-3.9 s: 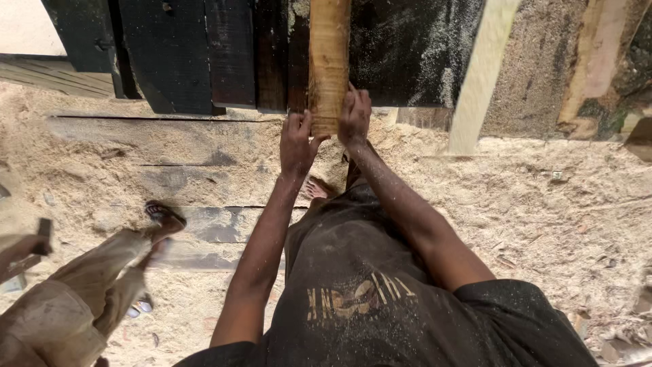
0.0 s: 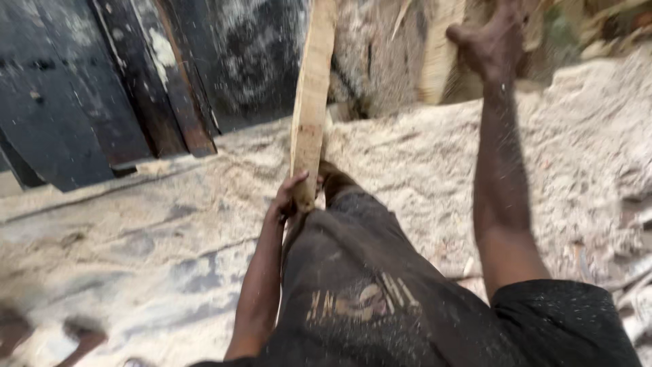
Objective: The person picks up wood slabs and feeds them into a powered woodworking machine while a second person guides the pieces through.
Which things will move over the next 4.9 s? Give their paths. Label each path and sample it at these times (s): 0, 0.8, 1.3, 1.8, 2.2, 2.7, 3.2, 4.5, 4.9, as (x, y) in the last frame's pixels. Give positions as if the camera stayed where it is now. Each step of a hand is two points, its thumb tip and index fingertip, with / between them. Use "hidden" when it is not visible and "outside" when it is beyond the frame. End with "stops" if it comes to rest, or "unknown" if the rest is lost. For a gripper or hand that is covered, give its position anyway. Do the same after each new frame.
narrow tapered wood slab: (312, 97) (293, 104) (296, 98) (293, 88) (276, 123) (263, 101) (222, 81) (218, 54) (222, 61)
wide wood slab with flared end: (444, 49) (345, 60) (346, 55) (351, 54) (339, 76) (267, 6) stops
left hand: (306, 173)/(318, 178) (306, 162)/(311, 157) (310, 151)/(309, 145) (304, 155)/(305, 152) (273, 188)/(296, 182) (268, 165)/(265, 160) (253, 143)/(236, 146) (247, 109)/(226, 106) (241, 103)/(219, 95)
right hand: (455, 23)/outside (341, 84)/(338, 69) (339, 80)/(336, 66) (419, 7)/outside (327, 105)/(338, 65) (251, 143)/(279, 114) (218, 114)/(247, 79) (216, 63)/(234, 31) (209, 54)/(232, 21)

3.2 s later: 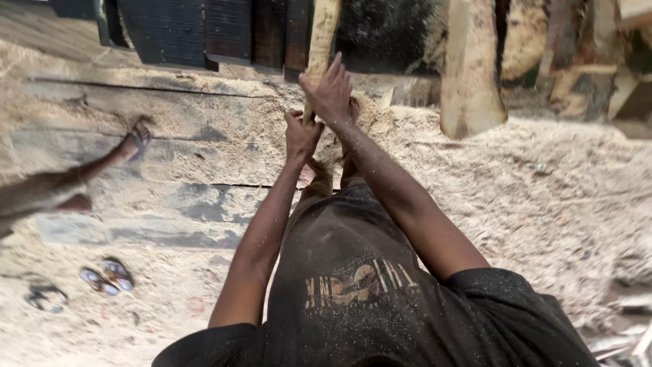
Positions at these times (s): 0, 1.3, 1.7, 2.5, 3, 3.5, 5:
golden-brown wood slab: hidden outside outside outside outside (415, 5) (311, 18)
narrow tapered wood slab: (321, 46) (332, 18) (332, 25) outside outside hidden hidden
left hand: (324, 121)/(302, 115) (337, 86)/(314, 72) (331, 77)/(315, 59) (331, 56)/(324, 39) (330, 13)/outside (361, 67)/(347, 68) (299, 72)/(272, 83)
right hand: (302, 77)/(344, 54) (318, 22)/outside (317, 9)/outside (329, 33)/(343, 26) (341, 4)/outside (385, 57)/(436, 25) (293, 22)/outside

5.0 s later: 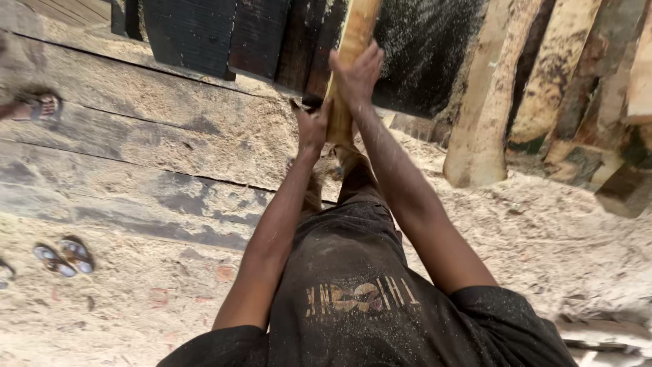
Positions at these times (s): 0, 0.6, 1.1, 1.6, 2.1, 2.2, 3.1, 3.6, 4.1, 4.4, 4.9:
golden-brown wood slab: (354, 56) (353, 60) (360, 43) (482, 68) stops
wide wood slab with flared end: (491, 94) (491, 94) (491, 94) (491, 94) (476, 159) (450, 168) (363, 153) (365, 111) (363, 80) (368, 88) (380, 150)
left hand: (329, 102)/(294, 101) (324, 137)/(318, 128) (335, 92)/(329, 89) (339, 104)/(335, 89) (398, 201)/(387, 179) (395, 198)/(379, 171) (322, 182)/(311, 156) (323, 133)/(315, 127) (326, 124)/(304, 117) (333, 100)/(295, 101) (330, 166)/(327, 144)
right hand: (330, 51)/(373, 38) (315, 112)/(358, 100) (329, 71)/(363, 67) (400, 100)/(428, 81) (424, 130)/(464, 119) (403, 148)/(441, 136) (338, 163)/(361, 138) (342, 113)/(371, 88) (348, 98)/(376, 76) (355, 77)/(386, 53) (382, 132)/(378, 120)

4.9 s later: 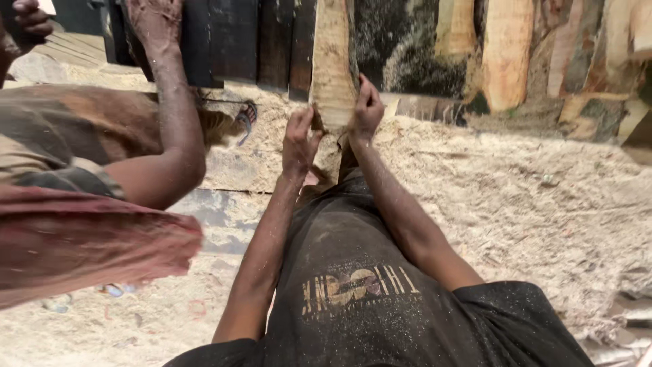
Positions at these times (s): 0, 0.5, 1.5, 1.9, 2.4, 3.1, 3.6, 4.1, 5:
golden-brown wood slab: (455, 28) (455, 28) (455, 28) outside (374, 55) (322, 35) (327, 18) (324, 44) (335, 22)
wide wood slab with flared end: (333, 61) (363, 31) outside hidden hidden hidden hidden (450, 2) (450, 2)
left hand: (322, 131)/(313, 108) (353, 101)/(346, 71) (374, 72)/(368, 54) (345, 142)/(343, 135) (352, 149)/(340, 134) (313, 106)/(307, 103) (322, 75)/(301, 82) (318, 128)/(312, 117) (324, 110)/(318, 102)
right hand: (365, 84)/(361, 76) (402, 51)/(395, 44) outside (440, 4)/outside (345, 96)/(379, 78) (313, 52)/(337, 35) (317, 19)/(344, 6) (307, 101)/(332, 91) (318, 80)/(342, 76)

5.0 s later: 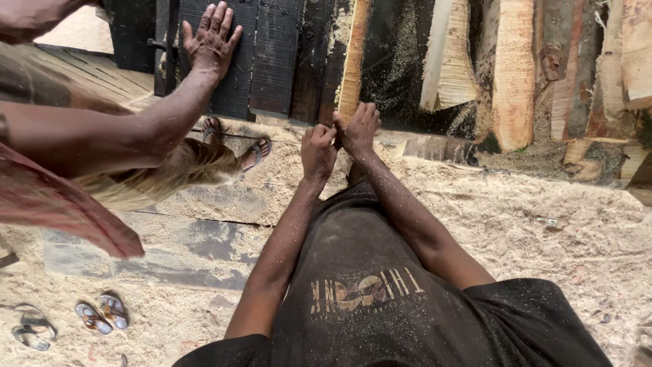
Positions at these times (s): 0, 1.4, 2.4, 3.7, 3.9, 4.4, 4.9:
golden-brown wood slab: (352, 59) outside hidden hidden hidden hidden hidden
pale flat wood plank: hidden hidden (333, 73) (353, 123) (351, 123) (338, 149) (334, 138)
left hand: (340, 138)/(334, 130) outside (349, 146)/(343, 152) (302, 177)/(278, 135) (308, 181)/(286, 138) (309, 211)/(288, 154) (318, 187)/(294, 125)
right hand: (334, 111)/(356, 109) (409, 133)/(415, 127) (379, 154)/(371, 150) (359, 152)/(357, 147) (329, 144)/(324, 143) (352, 146)/(346, 147) (363, 126)/(362, 124)

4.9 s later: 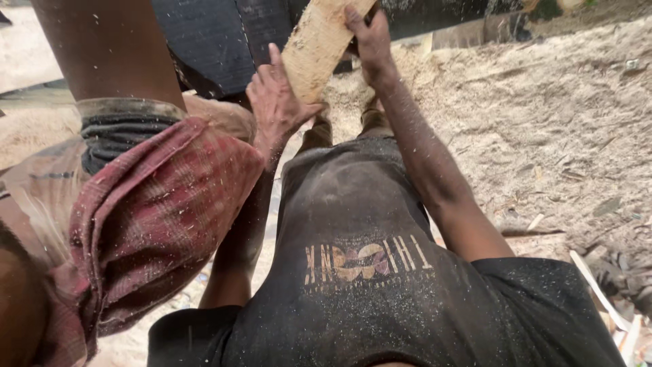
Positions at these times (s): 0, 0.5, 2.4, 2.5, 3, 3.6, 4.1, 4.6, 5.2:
pale flat wood plank: (321, 43) outside outside outside (322, 59) (345, 61) (333, 14) hidden hidden
left hand: (324, 108)/(268, 45) (225, 28)/outside outside outside (317, 91)/(314, 70) (356, 128)/(355, 109) (335, 102)/(326, 68) outside (334, 90)/(334, 82)
right hand: (348, 12)/(352, 9) (268, 21)/outside outside outside (332, 7)/outside (286, 6)/outside (414, 45)/(415, 36) (421, 95)/(423, 90) outside

